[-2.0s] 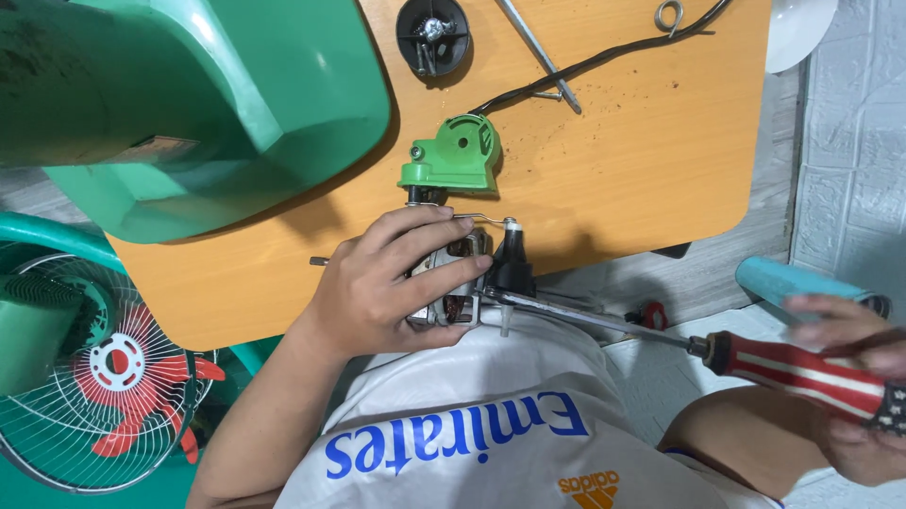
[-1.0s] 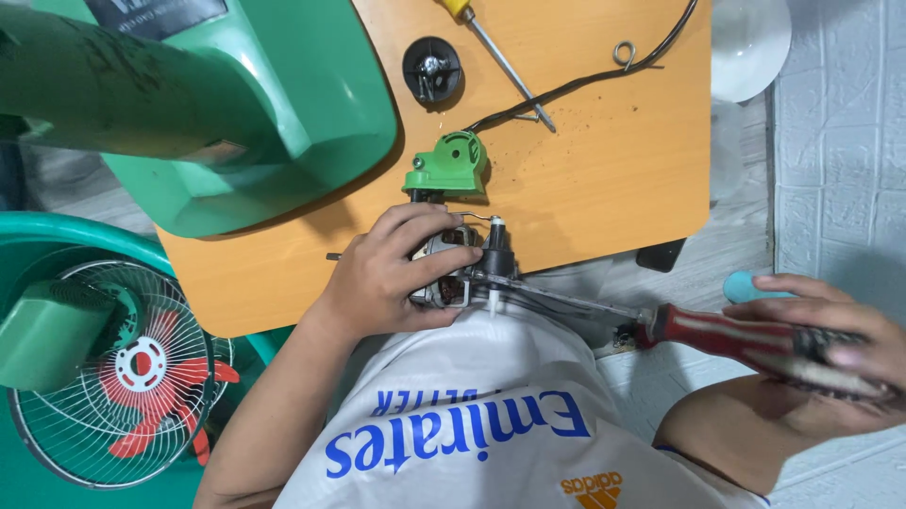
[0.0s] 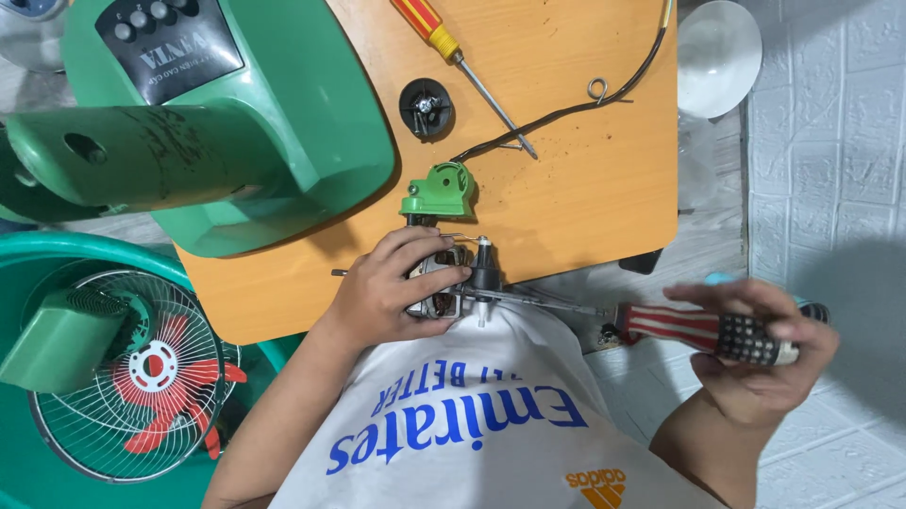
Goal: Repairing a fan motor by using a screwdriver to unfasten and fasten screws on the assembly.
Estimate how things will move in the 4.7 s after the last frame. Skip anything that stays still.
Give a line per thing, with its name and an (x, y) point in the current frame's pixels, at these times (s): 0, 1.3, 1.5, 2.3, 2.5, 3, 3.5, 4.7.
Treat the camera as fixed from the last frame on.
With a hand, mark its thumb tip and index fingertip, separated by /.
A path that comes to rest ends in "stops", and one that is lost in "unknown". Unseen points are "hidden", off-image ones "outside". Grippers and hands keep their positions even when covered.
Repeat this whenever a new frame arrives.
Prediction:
stars-and-stripes screwdriver: (630, 320) (632, 338) (636, 332) (637, 321) (637, 320) (631, 312) (621, 308) (632, 327)
left hand: (450, 312)/(463, 270) (457, 313)/(467, 272) (457, 312)/(467, 272) (510, 413)/(505, 352) (468, 502)/(471, 496) (489, 328)/(478, 266) (482, 305)/(476, 267) (476, 304)/(469, 273)
right hand: (695, 359)/(778, 332) (724, 397)/(793, 372) (727, 386)/(792, 355) (729, 360)/(783, 327) (726, 357)/(774, 324) (694, 328)/(736, 316) (657, 331)/(684, 304) (683, 372)/(748, 363)

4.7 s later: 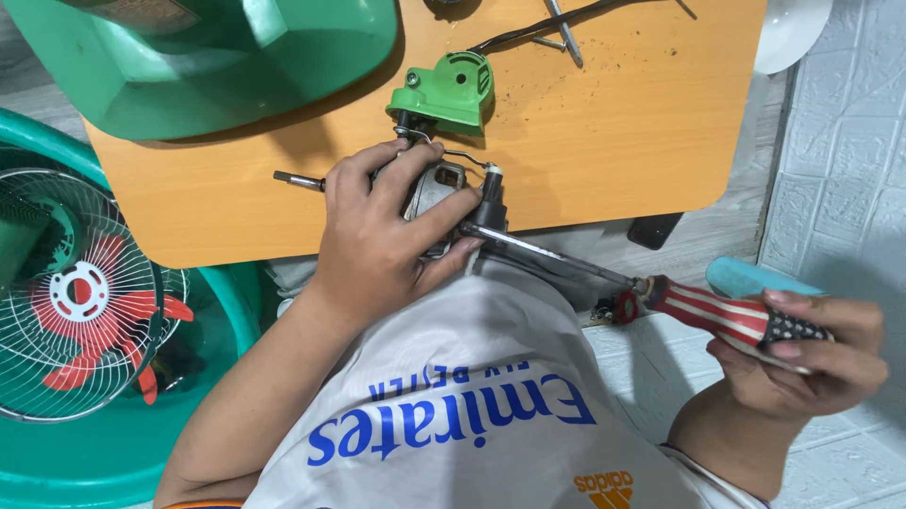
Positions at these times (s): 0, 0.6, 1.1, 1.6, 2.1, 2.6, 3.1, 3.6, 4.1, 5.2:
stars-and-stripes screwdriver: (655, 293) (649, 264) (640, 283) (646, 286) (649, 289) (635, 282) (640, 279) (627, 301) (684, 256) (658, 270)
right hand: (711, 350)/(802, 345) (688, 287)/(751, 263) (683, 318)/(686, 298) (685, 312)/(678, 274) (690, 307)/(672, 267) (657, 314)/(640, 266) (662, 296)/(616, 256) (652, 305)/(596, 282) (865, 275)/(810, 247) (694, 272)/(714, 275)

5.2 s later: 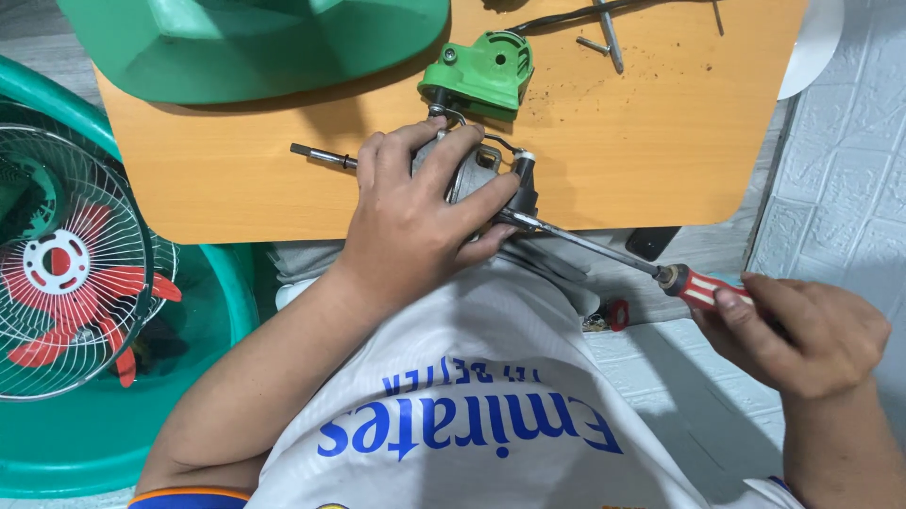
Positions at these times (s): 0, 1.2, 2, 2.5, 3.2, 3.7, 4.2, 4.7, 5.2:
left hand: (510, 221)/(508, 178) (510, 230)/(509, 170) (500, 251)/(509, 171) (495, 264)/(506, 172) (499, 256)/(508, 169) (494, 260)/(506, 172) stops
right hand: (707, 282)/(729, 287) (697, 317)/(726, 272) (702, 285)/(721, 280) (699, 317)/(705, 267) (699, 304)/(725, 248) (689, 285)/(686, 267) (697, 317)/(686, 259) (697, 273)/(658, 244) (697, 295)/(661, 259)

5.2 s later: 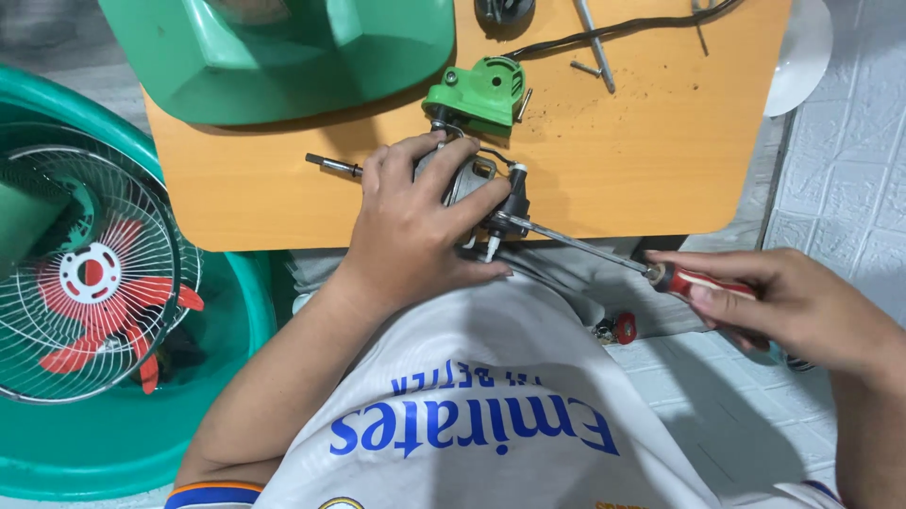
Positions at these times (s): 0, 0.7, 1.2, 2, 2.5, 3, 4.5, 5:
fan motor with green bracket: (462, 191) (466, 204) (496, 213) (493, 76) (487, 99) (508, 138) (515, 141) (518, 132)
stars-and-stripes screwdriver: (661, 276) (682, 214) (751, 187) outside outside outside (882, 299) (841, 304)
left hand: (495, 267)/(503, 183) (455, 243)/(514, 191) (516, 276)/(499, 146) (497, 155)/outside (503, 173)/(491, 9) (512, 198)/(531, 68) (519, 201)/(539, 72) (520, 193)/(542, 53)
right hand: (691, 298)/(657, 265) (704, 251)/(705, 210) (719, 239)/(719, 186) outside unknown

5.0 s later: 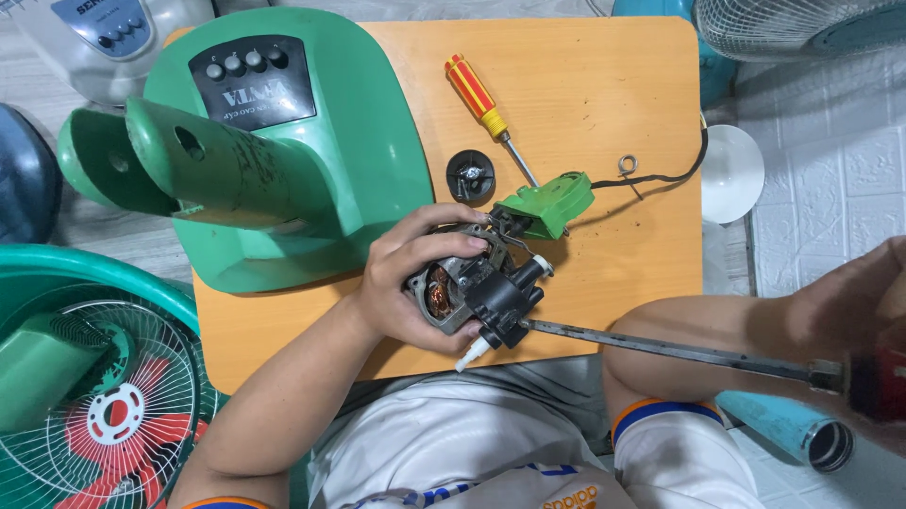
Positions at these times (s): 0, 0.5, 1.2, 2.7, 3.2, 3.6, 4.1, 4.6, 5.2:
fan motor with green bracket: (471, 288) (455, 277) (492, 298) (502, 248) (326, 356) (348, 408) (372, 463) (401, 353) (410, 339)
stars-and-stripes screwdriver: (804, 372) (798, 369) (851, 383) (822, 242) outside (664, 367) (664, 367) (707, 406) (650, 375)
left hand: (481, 324)/(477, 247) (470, 306)/(452, 228) (475, 367)/(503, 238) (459, 269)/(515, 188) (302, 412)/(364, 309) unknown
right hand: (870, 329)/outside (864, 310)/(859, 322) (863, 401)/outside (758, 275)/(831, 190) (839, 381)/(904, 378) (511, 343)/(481, 297) (541, 307)/(515, 249) (589, 386)/(599, 363) (710, 423)/(703, 397)

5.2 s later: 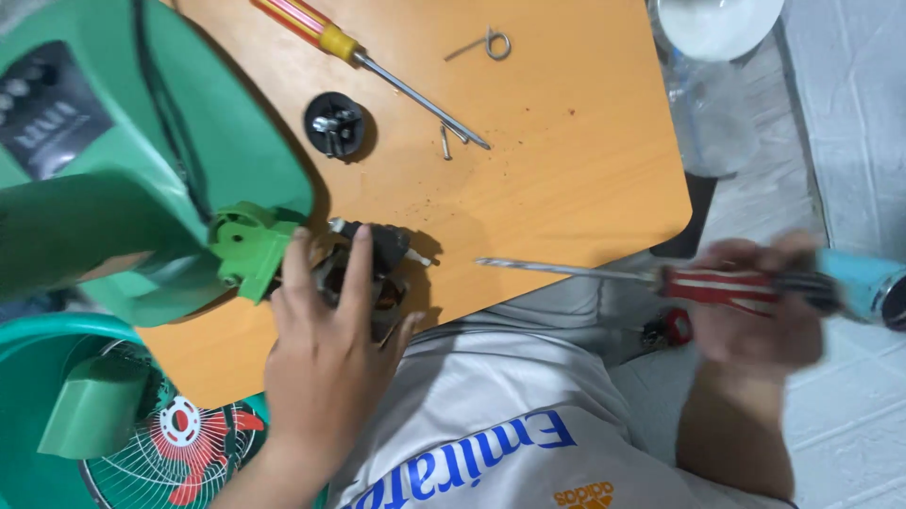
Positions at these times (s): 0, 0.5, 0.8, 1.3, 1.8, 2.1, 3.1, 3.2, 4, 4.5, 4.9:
fan motor with green bracket: (357, 280) (374, 266) (383, 264) (379, 254) stops
stars-and-stripes screwdriver: (658, 279) (606, 250) (605, 248) (604, 227) (588, 232) (585, 230) (583, 226) (583, 225) (583, 228) (582, 233) (579, 239)
left hand: (410, 313)/(361, 233) (429, 298)/(400, 212) (426, 292)/(391, 192) (433, 275)/(391, 193) (426, 277)/(394, 192) (430, 279)/(393, 193) (433, 281)/(392, 194) (432, 281)/(393, 195) stops
right hand: (782, 301)/(773, 267) (699, 297)/(706, 262) (692, 303)/(706, 269) (688, 288)/(702, 269) (666, 287)/(682, 270) (665, 285)/(681, 270) (664, 280)/(680, 265) (664, 280)/(679, 266) (666, 280)/(680, 266) (657, 302)/(671, 266) (640, 327)/(634, 261)

